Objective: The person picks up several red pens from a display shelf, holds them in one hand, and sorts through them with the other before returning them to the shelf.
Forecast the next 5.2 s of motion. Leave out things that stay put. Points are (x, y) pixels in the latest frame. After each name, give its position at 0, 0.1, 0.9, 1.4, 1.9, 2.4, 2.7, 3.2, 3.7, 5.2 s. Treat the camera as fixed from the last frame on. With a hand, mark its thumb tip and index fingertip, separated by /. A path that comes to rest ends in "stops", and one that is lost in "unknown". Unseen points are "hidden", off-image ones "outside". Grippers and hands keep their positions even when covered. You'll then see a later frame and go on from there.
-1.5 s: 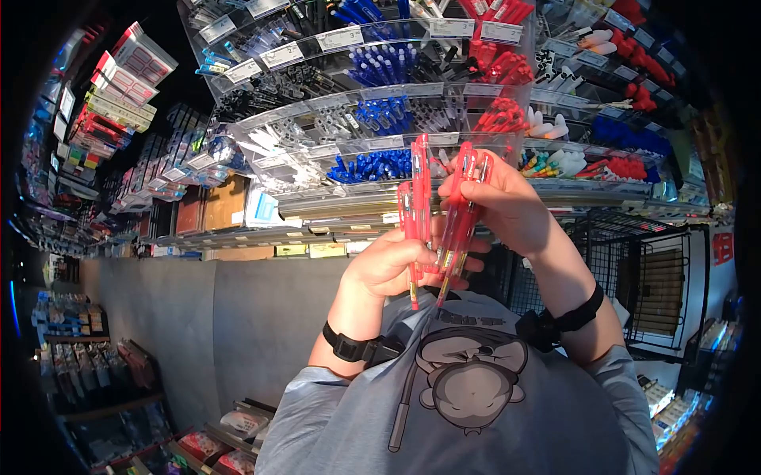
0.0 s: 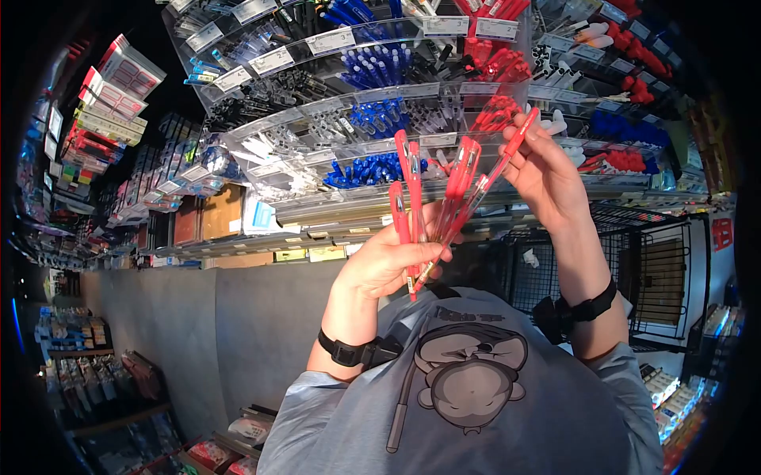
bunch of red pens: (433, 214) (432, 212) (426, 217) (427, 220) (430, 218) (432, 218) (435, 216) (429, 210) (423, 202) (412, 191)
red pen: (502, 164) (500, 165) (490, 175) (487, 183) (484, 185) (493, 184) (497, 182) (491, 176) (485, 168) (475, 159)
left hand: (440, 247)/(450, 209) (439, 247)/(450, 206) (437, 250)/(445, 208) (438, 256)/(447, 211) (438, 260)/(449, 215) (443, 259)/(448, 213) (444, 259)/(450, 211) (441, 254)/(448, 206) (437, 246)/(445, 201) (421, 219)/(426, 194)
right hand: (534, 132)/(515, 119) (531, 135)/(512, 120) (514, 144)/(497, 131) (514, 152)/(494, 135) (514, 150)/(497, 141) (515, 151)/(490, 130) (521, 149)/(494, 126) (515, 142)/(485, 118) (507, 133)/(475, 110) (491, 160)/(495, 151)

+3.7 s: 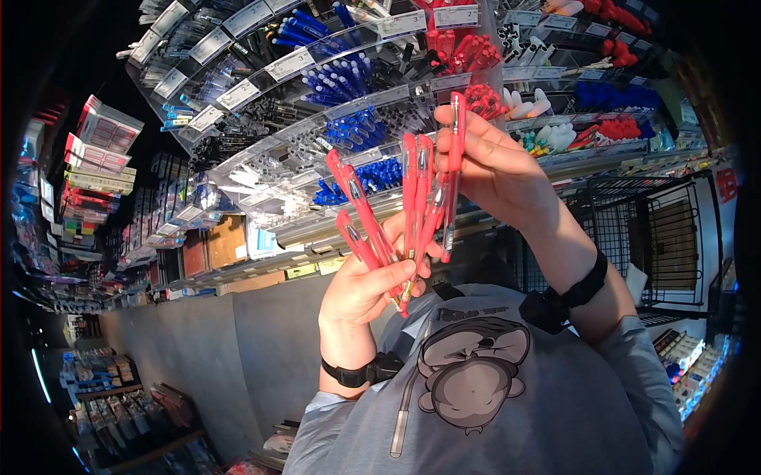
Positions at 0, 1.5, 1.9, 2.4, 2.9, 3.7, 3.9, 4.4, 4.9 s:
bunch of red pens: (397, 220) (393, 203) (415, 220) (367, 233) (371, 228) (406, 221) (412, 223) (415, 226) (416, 229)
red pen: (453, 176) (457, 157) (461, 155) hidden hidden hidden hidden hidden hidden
left hand: (415, 265)/(423, 212) (405, 232)/(409, 204) (418, 250)/(428, 231) (378, 258)/(382, 239) (382, 254)/(385, 233) (415, 251)/(423, 232) (418, 257)/(427, 238) (422, 253)/(436, 231) (413, 253)/(438, 228)
right hand: (471, 134)/(435, 114) (474, 155)/(476, 145) (428, 196)/(423, 197) (454, 165)/(463, 155) (474, 153)/(489, 159) (429, 209)/(413, 199) (433, 198)/(422, 187) (437, 186)/(429, 183) (440, 177)/(438, 185)

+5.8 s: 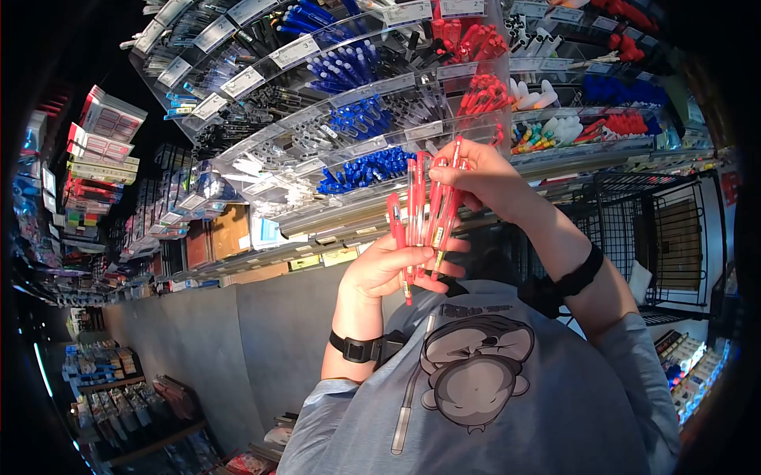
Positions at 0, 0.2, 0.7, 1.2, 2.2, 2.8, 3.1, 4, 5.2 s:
bunch of red pens: (426, 221) (426, 220) (423, 218) (418, 218) (426, 224) (431, 233) (437, 236) (448, 232) (410, 220)
left hand: (430, 250)/(450, 221) (430, 249)/(451, 221) (425, 249)/(448, 221) (421, 249)/(445, 221) (428, 247)/(450, 222) (428, 264)/(455, 237) (426, 276)/(461, 242) (439, 278)/(469, 243) (419, 255)/(437, 227)
right hand: (436, 170)/(436, 170) (436, 168)/(436, 173) (449, 150)/(425, 162) (439, 159)/(417, 156) (432, 183)/(427, 185) (442, 186)/(426, 184) (444, 188)/(434, 194) (439, 191)/(442, 183) (518, 95)/(515, 93)

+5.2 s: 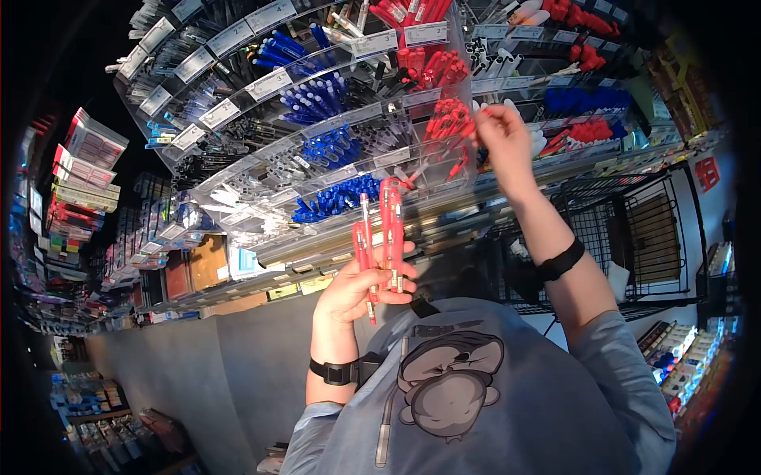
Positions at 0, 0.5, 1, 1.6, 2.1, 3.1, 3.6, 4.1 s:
bunch of red pens: (382, 243) (370, 237) (398, 254) (426, 256) (437, 238) (438, 235) (441, 231) (423, 216)
red pen: hidden hidden hidden (411, 239) (424, 181) hidden hidden hidden
left hand: (392, 276)/(408, 249) (385, 266)/(401, 236) (417, 271)/(436, 243) (433, 272)/(448, 248) (433, 272)/(448, 251) (429, 242)/(459, 238) (445, 253)/(452, 254) (376, 221)/(409, 216)
right hand: (478, 117)/(477, 115) (462, 155)/(466, 145) (395, 217)/(393, 198) (413, 194)/(414, 195) (460, 126)/(449, 134) (416, 202)/(417, 209) (404, 200)/(403, 205) (393, 200)/(396, 180)

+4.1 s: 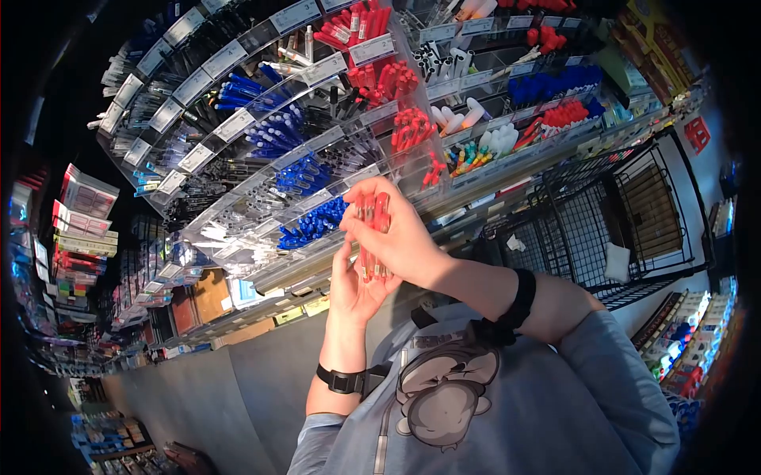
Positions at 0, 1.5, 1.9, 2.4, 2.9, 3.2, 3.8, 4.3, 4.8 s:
bunch of red pens: (372, 235) (586, 191) (608, 210) (565, 237) (565, 225) stops
bunch of red pens: (411, 128) (412, 127) (407, 129) (410, 130) (409, 127) (406, 126) (396, 127) stops
left hand: (345, 242)/(378, 232) (428, 146)/(396, 121) (429, 141)/(402, 119) (427, 140)/(401, 118) (425, 133)/(402, 121) (422, 130)/(401, 120) (409, 130)/(394, 121) (410, 143)/(393, 120) (398, 145)/(388, 122)
right hand: (347, 222)/(349, 202) (584, 172)/(584, 185) (595, 203)/(596, 207) (563, 244)/(568, 246) (566, 180)/(565, 179) (535, 169)/(531, 165) (428, 157)/(422, 124) (414, 153)/(421, 116) (410, 142)/(411, 111)

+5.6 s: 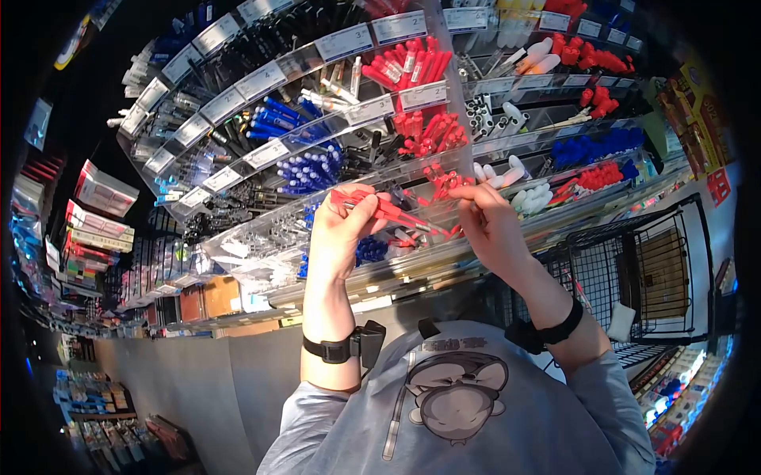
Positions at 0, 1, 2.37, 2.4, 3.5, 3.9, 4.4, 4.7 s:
bunch of red pens: (383, 211) (368, 266) (357, 315) (358, 311) (391, 285) (415, 298) (371, 277) (368, 289)
left hand: (372, 196)/(372, 190) (342, 249)/(347, 236) (315, 306)/(327, 288) (325, 300)/(332, 284) (409, 281)/(404, 273) (430, 292)/(431, 287) (350, 254)/(368, 255) (336, 278)/(360, 259)
right hand: (464, 209)/(457, 193) (452, 268)/(436, 260) (453, 307)/(445, 294) (451, 304)/(445, 288) (455, 229)/(461, 223) (410, 273)/(410, 264) (431, 291)/(427, 273) (439, 291)/(433, 275)

